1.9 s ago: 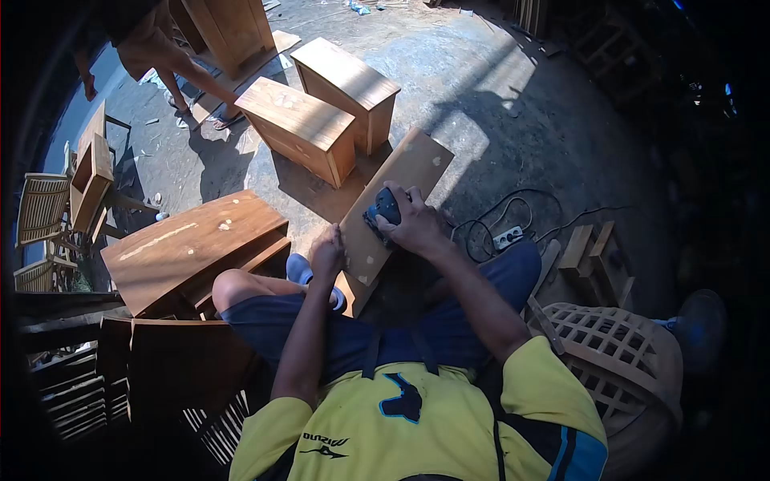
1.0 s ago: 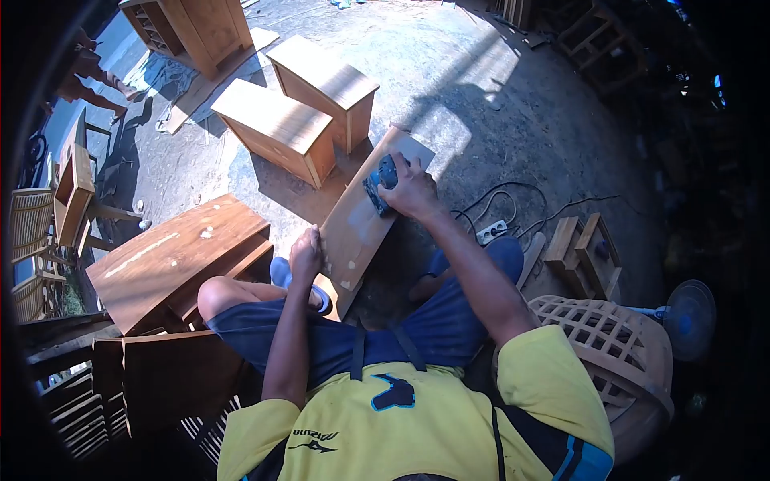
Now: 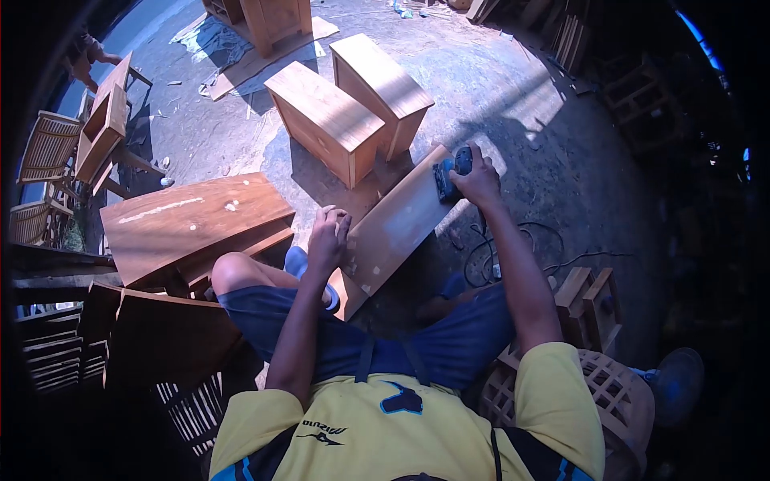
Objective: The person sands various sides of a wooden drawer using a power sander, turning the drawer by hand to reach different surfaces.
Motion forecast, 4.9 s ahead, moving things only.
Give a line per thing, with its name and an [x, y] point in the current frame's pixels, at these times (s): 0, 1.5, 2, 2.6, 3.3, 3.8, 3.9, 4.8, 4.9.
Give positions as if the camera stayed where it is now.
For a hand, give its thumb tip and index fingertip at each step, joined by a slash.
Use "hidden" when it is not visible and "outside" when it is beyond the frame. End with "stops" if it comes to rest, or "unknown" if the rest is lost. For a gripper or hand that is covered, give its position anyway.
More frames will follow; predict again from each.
blue power sander: [452, 174] [430, 201] [462, 166] [385, 259] [469, 170] [428, 209] [453, 188] [362, 283] [376, 268]
left hand: [349, 218]/[343, 214] [364, 204]/[358, 186] [375, 232]/[372, 211] [352, 225]/[351, 227] [357, 242]/[354, 233] [358, 245]/[355, 233] [358, 247]/[354, 232] [343, 245]/[347, 241] [343, 245]/[347, 241]
right hand: [455, 173]/[474, 141] [426, 208]/[446, 173] [459, 163]/[482, 137] [387, 273]/[392, 229] [465, 167]/[483, 135] [429, 220]/[438, 178] [452, 193]/[465, 156] [362, 304]/[356, 262] [378, 285]/[376, 241]

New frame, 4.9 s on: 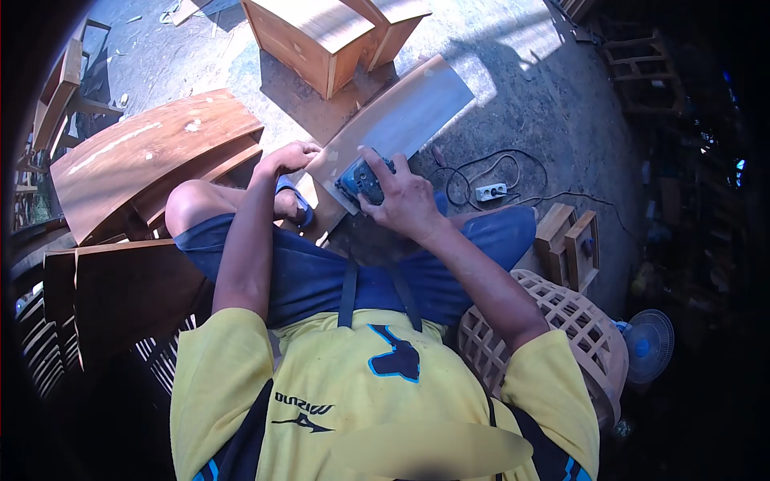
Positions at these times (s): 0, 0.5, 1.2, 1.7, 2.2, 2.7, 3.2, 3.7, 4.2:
blue power sander: [363, 180] [388, 142] [338, 198] [340, 189] [421, 113] [448, 88] [341, 188] [337, 179] [350, 199]
wooden drawer with curved front: [391, 130] [371, 147] [390, 131] [391, 129] [379, 144] [380, 138] [393, 128] [394, 127] [389, 133]
right hand: [365, 200]/[364, 148] [388, 148]/[401, 100] [347, 211]/[349, 158] [341, 207]/[340, 155] [423, 121]/[436, 76] [448, 86]/[469, 53] [345, 203]/[347, 152] [339, 196]/[343, 143] [351, 223]/[345, 171]

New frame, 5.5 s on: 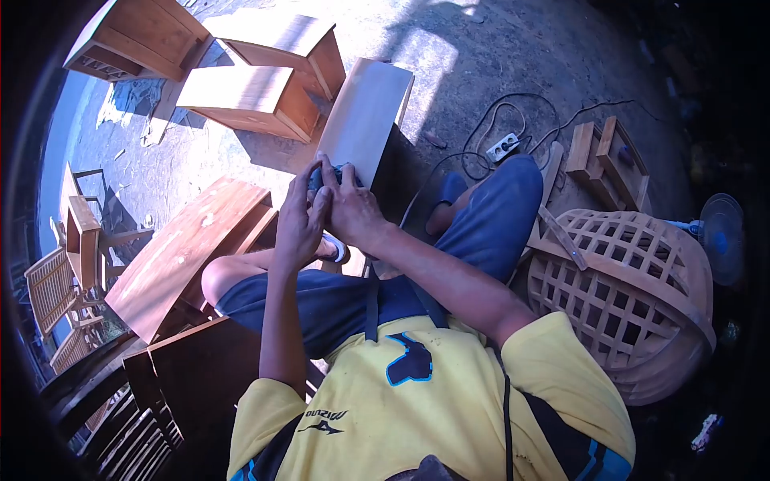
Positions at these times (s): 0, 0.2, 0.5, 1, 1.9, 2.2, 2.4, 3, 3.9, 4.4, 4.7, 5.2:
blue power sander: [322, 183] [315, 185] [350, 153] [383, 72] [389, 104] [367, 160] [356, 191] [367, 157] [405, 71] [367, 159] [352, 209] [367, 120]
left hand: [325, 189]/[318, 163] [325, 181]/[303, 155] [371, 155]/[357, 130] [400, 65]/[381, 54] [412, 107]/[392, 91] [392, 161]/[372, 142] [376, 190]/[354, 173] [382, 154]/[363, 138] [420, 50]/[401, 43] [388, 160]/[370, 142] [366, 212]/[346, 195] [386, 117]/[367, 101]
right hand: [316, 195]/[326, 151] [315, 192]/[316, 150] [421, 131]/[410, 114] [462, 117]/[452, 106] [463, 118]/[454, 105] [458, 124]/[451, 110] [457, 123]/[450, 110] [463, 119]/[456, 108] [465, 118]/[457, 106] [452, 119]/[443, 107] [445, 123]/[434, 111] [457, 121]/[446, 109]

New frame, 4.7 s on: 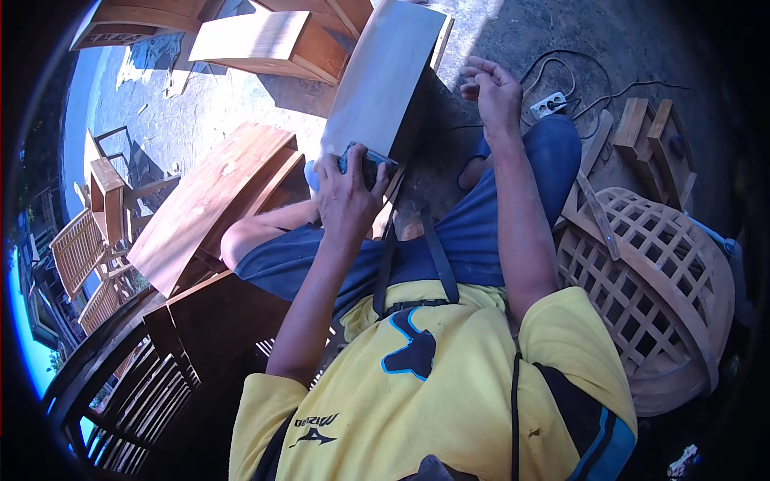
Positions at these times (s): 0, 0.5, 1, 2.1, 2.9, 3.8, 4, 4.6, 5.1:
blue power sander: [367, 166] [387, 67] outside [355, 123] [358, 116] outside outside [389, 52] [351, 155]
left hand: [383, 169]/[361, 150] [410, 65]/[386, 46] outside [394, 102]/[383, 77] [394, 97]/[373, 77] outside outside [414, 56]/[393, 37] [366, 157]/[343, 137]

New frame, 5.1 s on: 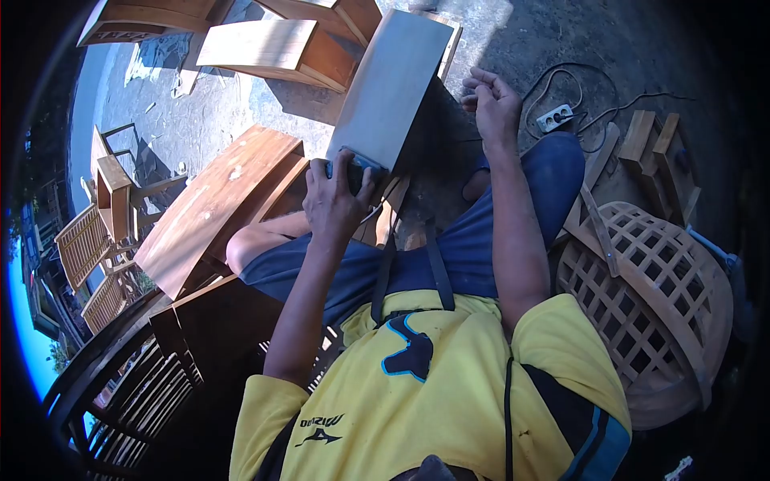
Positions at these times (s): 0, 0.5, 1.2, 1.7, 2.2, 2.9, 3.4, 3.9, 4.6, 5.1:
blue power sander: [355, 172] [382, 91] [447, 13] [419, 96] [353, 174] [399, 89] [427, 28] [389, 76] [345, 121] [386, 35]
wooden drawer with curved front: [385, 99] [385, 99] [385, 99] [385, 99] [385, 99] [385, 99] [385, 99] [383, 114] [383, 97] [381, 108]
left hand: [370, 174]/[348, 154] [401, 86]/[380, 68] [466, 12]/[444, 0] [444, 104]/[424, 82] [392, 175]/[373, 156] [399, 81]/[395, 65] [372, 77]/[360, 56] [380, 181]/[328, 143] [370, 188]/[310, 151] [351, 200]/[326, 176]
right hand: [481, 86]/[469, 72] [486, 83]/[477, 70] [500, 82]/[490, 68] [499, 84]/[490, 71] [472, 91]/[464, 77] [364, 110]/[404, 76] [408, 37]/outside [390, 107]/[375, 53] [353, 131]/[329, 86] [384, 35]/outside

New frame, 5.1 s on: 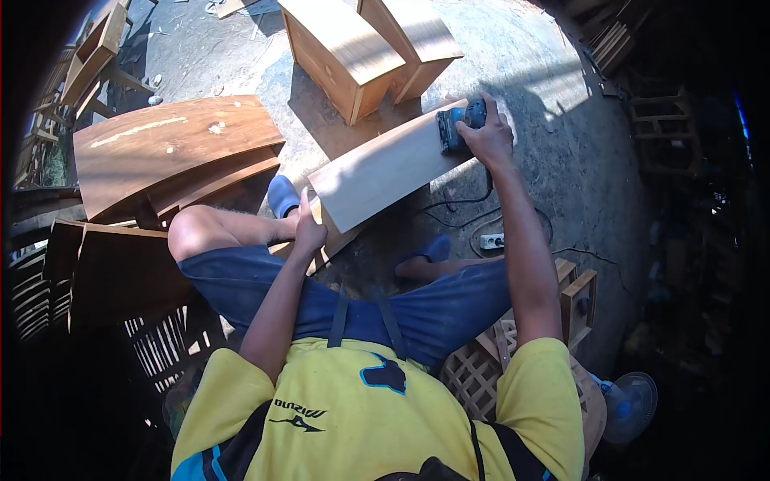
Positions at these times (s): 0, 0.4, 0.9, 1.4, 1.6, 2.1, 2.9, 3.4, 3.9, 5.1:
blue power sander: [460, 125] [351, 166] [361, 148] [346, 162] [395, 134] [472, 101] [307, 173] [400, 120] [451, 98] [340, 164]
wooden drawer with curved front: [391, 166] [396, 166] [397, 165] [405, 164] [391, 170] [397, 168] [402, 160] [391, 166] [390, 167] [407, 158]
left hand: [320, 228]/[306, 192] [350, 220]/[320, 173] [353, 219]/[313, 174] [349, 218]/[324, 181] [349, 219]/[327, 184] [349, 219]/[332, 183] [352, 220]/[323, 176] [342, 213]/[332, 191] [342, 218]/[339, 198] [345, 220]/[333, 188]
right hand: [459, 124]/[482, 93] [350, 171]/[364, 123] [354, 152]/[372, 106] [347, 171]/[353, 121] [395, 139]/[410, 94] [470, 99]/[491, 70] [302, 192]/[303, 142] [400, 124]/[412, 83] [447, 93]/[470, 65] [331, 180]/[340, 130]

